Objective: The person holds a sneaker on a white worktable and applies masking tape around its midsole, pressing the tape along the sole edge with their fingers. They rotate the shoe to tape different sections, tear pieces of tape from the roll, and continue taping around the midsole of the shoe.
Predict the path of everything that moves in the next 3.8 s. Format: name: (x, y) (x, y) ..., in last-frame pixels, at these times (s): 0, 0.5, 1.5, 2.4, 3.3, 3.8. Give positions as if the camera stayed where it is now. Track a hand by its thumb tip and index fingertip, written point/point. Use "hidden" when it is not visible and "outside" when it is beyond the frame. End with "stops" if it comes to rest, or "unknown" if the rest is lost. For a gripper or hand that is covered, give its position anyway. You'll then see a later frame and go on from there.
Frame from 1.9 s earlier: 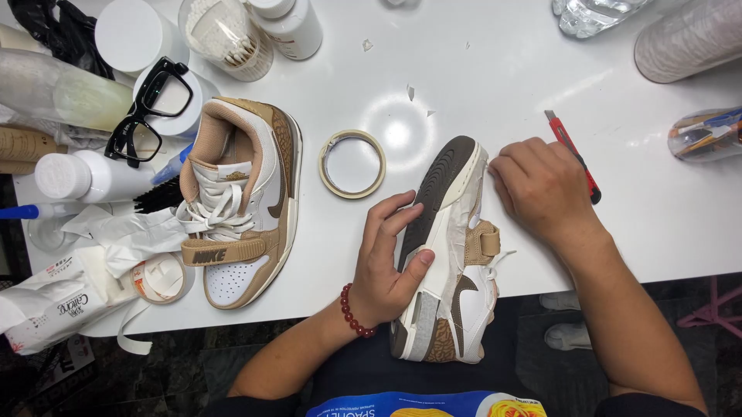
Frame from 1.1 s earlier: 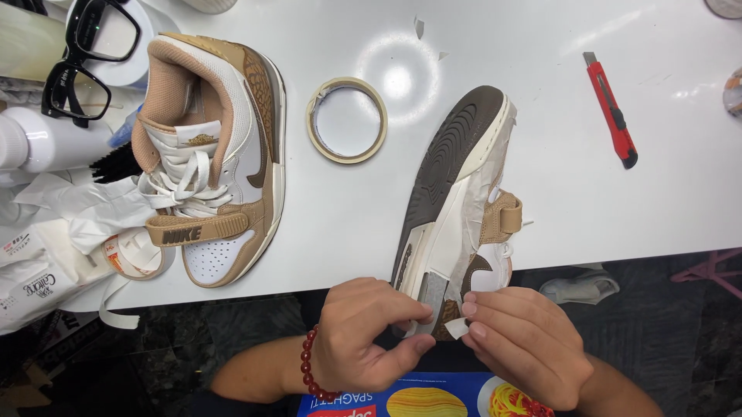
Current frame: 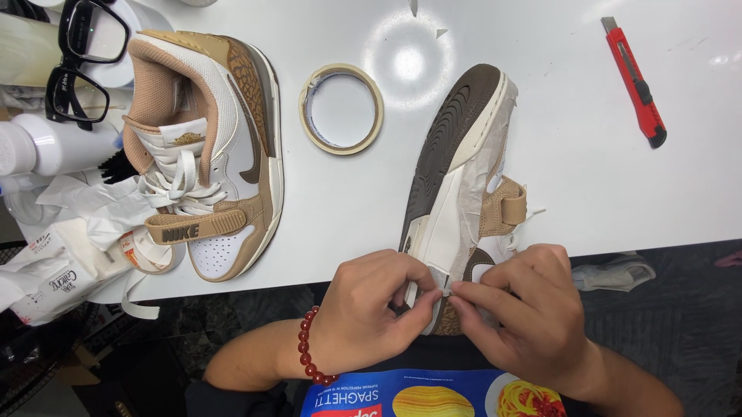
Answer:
left hand: (435, 297)/(424, 287) (440, 293)/(430, 282) (443, 291)/(444, 269) (432, 298)/(441, 278) stops

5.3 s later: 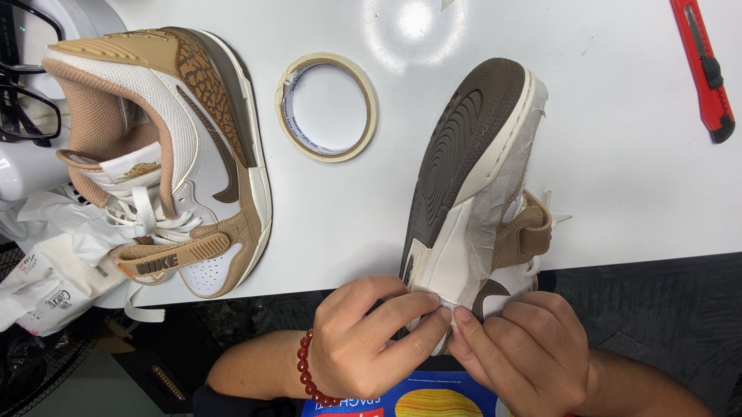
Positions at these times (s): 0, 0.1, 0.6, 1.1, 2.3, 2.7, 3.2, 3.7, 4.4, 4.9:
left hand: (433, 331)/(444, 307) (433, 330)/(443, 307) (431, 323)/(442, 305) (426, 323)/(442, 305) (439, 315)/(437, 307) (437, 306)/(419, 315) (439, 288)/(416, 283) (419, 291)/(410, 278) (440, 305)/(414, 276) (440, 293)/(412, 275)
right hand: (455, 320)/(459, 311) (454, 320)/(461, 311) (456, 323)/(460, 308) (460, 327)/(462, 312) (456, 337)/(456, 310) (457, 333)/(458, 307) (456, 335)/(454, 309) (454, 333)/(439, 304) (455, 347)/(460, 315) (450, 356)/(454, 317)

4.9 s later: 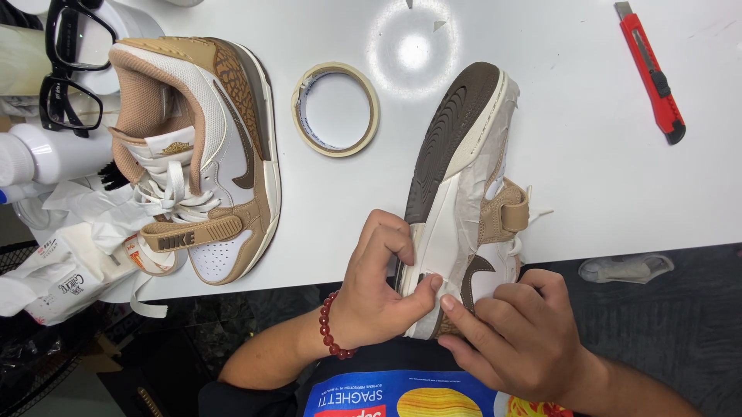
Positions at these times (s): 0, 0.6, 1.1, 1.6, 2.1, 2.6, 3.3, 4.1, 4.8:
tan and white sneaker with taped midsole: (465, 203) (466, 199) (464, 201) (462, 205) (453, 204) (507, 116) (465, 65) (469, 117) (478, 140)
left hand: (433, 279)/(409, 257) (436, 285)/(409, 253) (437, 276)/(407, 177) (440, 274)/(399, 171) (425, 254)/(388, 171) (407, 107)/(509, 93) (360, 53)/(515, 9) (366, 99)/(516, 98) (350, 133)/(542, 150)
right hand: (443, 340)/(446, 297) (447, 340)/(449, 303) (448, 326)/(451, 297) (441, 315)/(449, 279) (436, 325)/(487, 261) (579, 325)/outside (508, 245)/(572, 163) (492, 335)/(557, 275) (475, 304)/(522, 295)

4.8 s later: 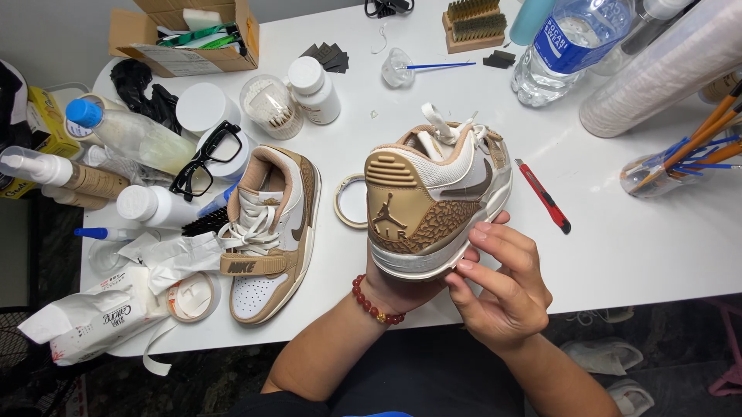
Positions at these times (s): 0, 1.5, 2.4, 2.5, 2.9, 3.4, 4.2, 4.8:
tan and white sneaker with taped midsole: (437, 195) (427, 200) (422, 200) (420, 209) (435, 243) (452, 291) (419, 305) (316, 322)
left hand: (382, 199)/(463, 203) (384, 197)/(450, 188) (411, 262)/(374, 178) (409, 267)/(374, 179) (403, 297)/(407, 197) (407, 322)/(424, 235) (378, 263)/(409, 228) (264, 287)/(298, 250)
right hand: (442, 275)/(462, 261) (459, 301)/(462, 251) (438, 288)/(480, 216) (434, 290)/(478, 219) (530, 283)/(484, 220) (479, 223)/(438, 172) (431, 213)/(409, 192) (357, 233)/(359, 212)

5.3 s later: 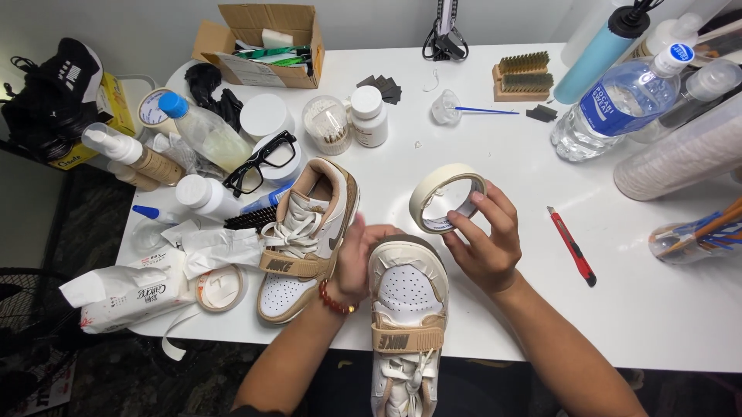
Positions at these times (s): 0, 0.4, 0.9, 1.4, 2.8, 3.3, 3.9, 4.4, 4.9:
roll of cream masking tape: (448, 198) (451, 201) (445, 206) (440, 201) (448, 193) (451, 209) (421, 212) (417, 217) (415, 219)
left hand: (365, 219)/(402, 245) (421, 225)/(434, 231) (420, 226)/(432, 234) (408, 220)/(425, 222) (430, 229)/(438, 215) (441, 252)/(445, 239) (439, 255)/(423, 242) (446, 257)/(428, 244) (444, 260)/(427, 246)
right hand: (443, 226)/(450, 216) (454, 215)/(470, 192) (463, 199)/(462, 185) (521, 155)/(518, 147) (461, 173)/(459, 159) (456, 207)/(472, 192) (444, 227)/(444, 214) (446, 228)/(450, 221) (446, 235)/(446, 226)

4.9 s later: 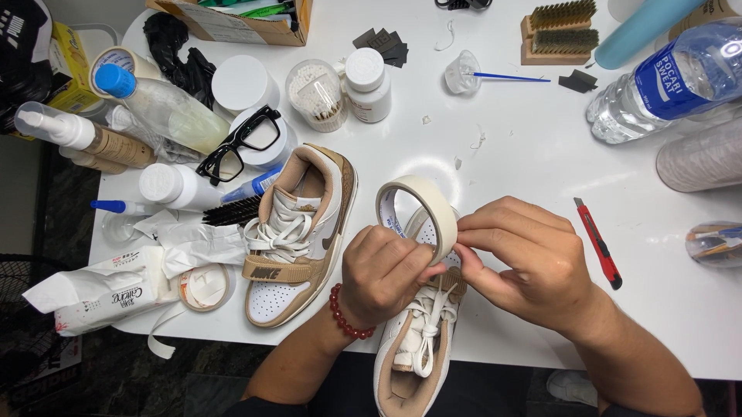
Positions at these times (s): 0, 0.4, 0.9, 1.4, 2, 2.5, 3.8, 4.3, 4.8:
roll of cream masking tape: (417, 218) (431, 225) (418, 226) (418, 226) (421, 229) (419, 230) (404, 229) (417, 233) (420, 228)
left hand: (450, 269)/(430, 249) (449, 283)/(432, 260) (450, 281)/(431, 258) (450, 281)/(429, 260) (446, 286)/(428, 264) (446, 287)/(428, 265) (445, 268)/(422, 257) (449, 280)/(429, 265) (443, 282)/(426, 263)
right hand: (455, 244)/(455, 235) (462, 239)/(474, 233) (448, 248)/(456, 229) (448, 254)/(455, 231) (455, 250)/(454, 233) (458, 250)/(457, 238) (455, 252)/(449, 244) (467, 247)/(473, 245) (468, 252)/(463, 238)

